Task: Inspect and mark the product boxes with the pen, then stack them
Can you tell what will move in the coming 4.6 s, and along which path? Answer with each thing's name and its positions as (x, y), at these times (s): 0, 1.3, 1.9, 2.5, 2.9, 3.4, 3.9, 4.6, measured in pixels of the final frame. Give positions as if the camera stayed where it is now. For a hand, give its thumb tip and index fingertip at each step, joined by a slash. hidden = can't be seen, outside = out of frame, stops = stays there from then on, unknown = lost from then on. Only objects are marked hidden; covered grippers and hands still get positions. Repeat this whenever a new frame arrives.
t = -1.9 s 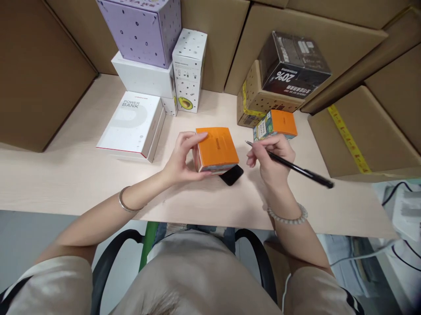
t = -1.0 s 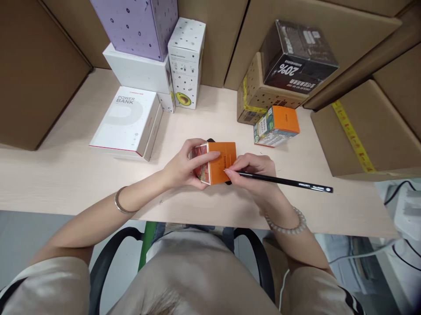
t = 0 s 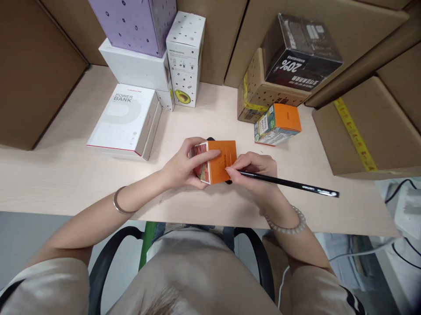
orange-topped printed carton: (216, 162) (191, 119) (190, 119) (193, 121) (192, 119) (191, 120) (184, 134) (209, 143)
black pen: (283, 182) (234, 144) stops
black smartphone: (211, 139) (215, 157) (237, 134) (232, 148) (228, 151) (230, 149) (221, 148) (209, 167)
left hand: (213, 186)/(218, 153) (199, 146)/(168, 107) (199, 142)/(170, 111) (202, 148)/(178, 113) (200, 146)/(175, 112) (200, 146)/(173, 111) (177, 148)/(159, 117) (204, 153)/(186, 134)
right hand: (225, 168)/(233, 173) (215, 175)/(226, 157) (224, 157)/(249, 132) (218, 178)/(252, 138) (214, 182)/(246, 140) (216, 177)/(247, 137) (215, 166)/(224, 144) (206, 168)/(231, 133)

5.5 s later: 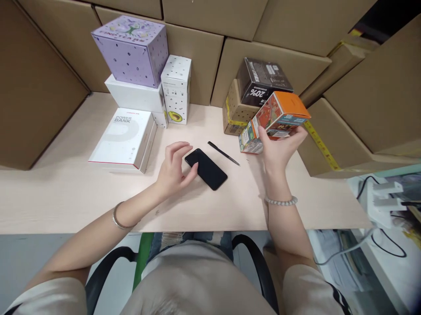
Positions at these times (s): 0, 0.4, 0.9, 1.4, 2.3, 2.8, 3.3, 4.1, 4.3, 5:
white power bank box: (122, 136) (122, 136) (129, 134) (200, 149) (218, 147) (231, 150) (215, 147) (207, 155) (203, 157) (178, 156)
left hand: (195, 165)/(194, 149) (176, 148)/(163, 124) (148, 146)/(119, 125) (202, 180)/(188, 139) (205, 171)/(204, 161) (212, 199)/(211, 154) (205, 168)/(201, 154) (195, 151)/(206, 156) (189, 149)/(196, 148) (176, 154)/(206, 165)
right hand: (259, 129)/(289, 122) (269, 135)/(302, 121) (238, 153)/(250, 134) (207, 162)/(207, 158) (231, 150)/(233, 137) (206, 187)/(201, 158) (219, 161)/(215, 152) (210, 165)/(214, 152) (202, 177)/(211, 152) (218, 160)/(210, 162)

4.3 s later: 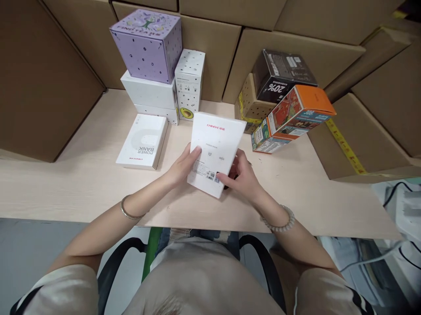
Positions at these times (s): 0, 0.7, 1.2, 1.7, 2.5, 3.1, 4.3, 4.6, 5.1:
black pen: (232, 152) (232, 152) (237, 150) (251, 151) (253, 160) (268, 159) (246, 170) (277, 168) (267, 178)
white power bank box: (215, 154) (191, 153) (195, 150) (199, 158) (215, 168) (232, 147) (215, 149) (212, 159) (216, 168)
left hand: (201, 146)/(207, 145) (189, 151)/(218, 163) (192, 143)/(213, 147) (204, 155)/(225, 161) (219, 166)/(215, 156) (217, 166)/(206, 132) unknown
right hand: (214, 175)/(223, 149) (231, 158)/(222, 159) (244, 154)/(244, 154) (235, 144)/(238, 150) (226, 157)/(245, 155) (252, 144)/(259, 139) (227, 163)/(232, 140) (268, 148)/(255, 148) (228, 164)/(234, 169)

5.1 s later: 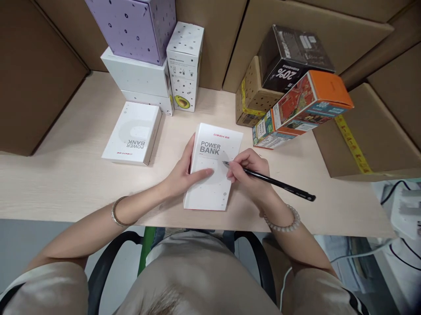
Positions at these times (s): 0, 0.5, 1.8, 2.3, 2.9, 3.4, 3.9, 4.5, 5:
black pen: hidden (258, 188) (239, 158) stops
black smartphone: (233, 175) (233, 175) (233, 175) (220, 166) (230, 146) (225, 153) (223, 159) (230, 151) (223, 149)
white power bank box: (212, 167) (210, 168) (193, 144) (192, 144) (189, 142) (189, 138) (194, 138) (195, 142) (184, 142)
left hand: (213, 171)/(203, 133) (215, 173)/(208, 138) (196, 148)/(180, 114) (194, 145)/(181, 117) (192, 142)/(177, 114) (195, 145)/(178, 110) (198, 143)/(186, 112) (196, 145)/(181, 111) (185, 148)/(172, 119)
right hand: (226, 162)/(232, 168) (230, 163)/(230, 173) (239, 149)/(225, 145) (211, 178)/(218, 152) (224, 161)/(237, 140) (218, 174)/(241, 140) (214, 180)/(243, 145) (218, 172)/(242, 139) (214, 163)/(227, 145)

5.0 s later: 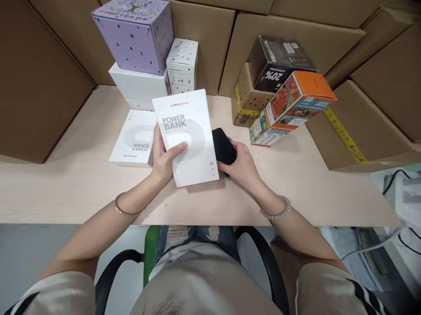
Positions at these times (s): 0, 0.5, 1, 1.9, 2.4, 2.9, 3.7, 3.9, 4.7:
black smartphone: (223, 147) (225, 167) (212, 163) stops
white power bank box: (187, 137) (192, 140) (220, 132) (267, 110) stops
white power bank box: (135, 137) (135, 137) (135, 137) (140, 135) (159, 134) (209, 149) (214, 142) (226, 130) (219, 153)
left hand: (187, 145)/(174, 121) (192, 151)/(183, 128) (184, 143)/(178, 120) (164, 130)/(138, 115) (179, 143)/(160, 117) (206, 152)/(198, 128) (209, 155)/(204, 146) (191, 134)/(204, 150) (205, 161)/(210, 153)
right hand: (215, 162)/(226, 144) (214, 166)/(217, 156) (224, 159)/(238, 154) (248, 136)/(250, 151) (226, 149)/(227, 159) (217, 170)/(209, 153) (215, 164)/(214, 154) (225, 153)/(225, 151) (235, 149)/(236, 131)

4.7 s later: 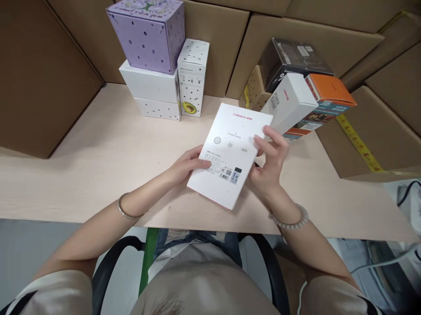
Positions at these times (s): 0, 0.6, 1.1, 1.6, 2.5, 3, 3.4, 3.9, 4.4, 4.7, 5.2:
black pen: (250, 152) (250, 152) (250, 152) (245, 150) (250, 153) (256, 158) (282, 183) (283, 180) (282, 181) (280, 179) (257, 168)
white power bank box: (230, 155) (219, 130) (201, 138) (192, 135) (227, 142) (209, 144) (220, 164) (225, 164) (224, 164) (224, 162) (201, 140)
left hand: (214, 163)/(218, 155) (224, 172)/(217, 134) (189, 131)/(200, 134) (188, 129)/(199, 135) (207, 170)/(195, 139) (199, 134)/(193, 132) (216, 155)/(204, 153) (221, 161)/(209, 152) (221, 162)/(209, 151) (223, 161)/(209, 151) (193, 131)/(185, 131)
right hand: (244, 152)/(247, 134) (218, 180)/(227, 140) (233, 174)/(228, 162) (243, 151)/(239, 156) (247, 153)/(245, 149) (251, 150)/(261, 144) (251, 167)/(247, 163) (230, 163)/(237, 169) (229, 163)/(235, 169) (229, 160)/(236, 166) (252, 152)/(233, 150)

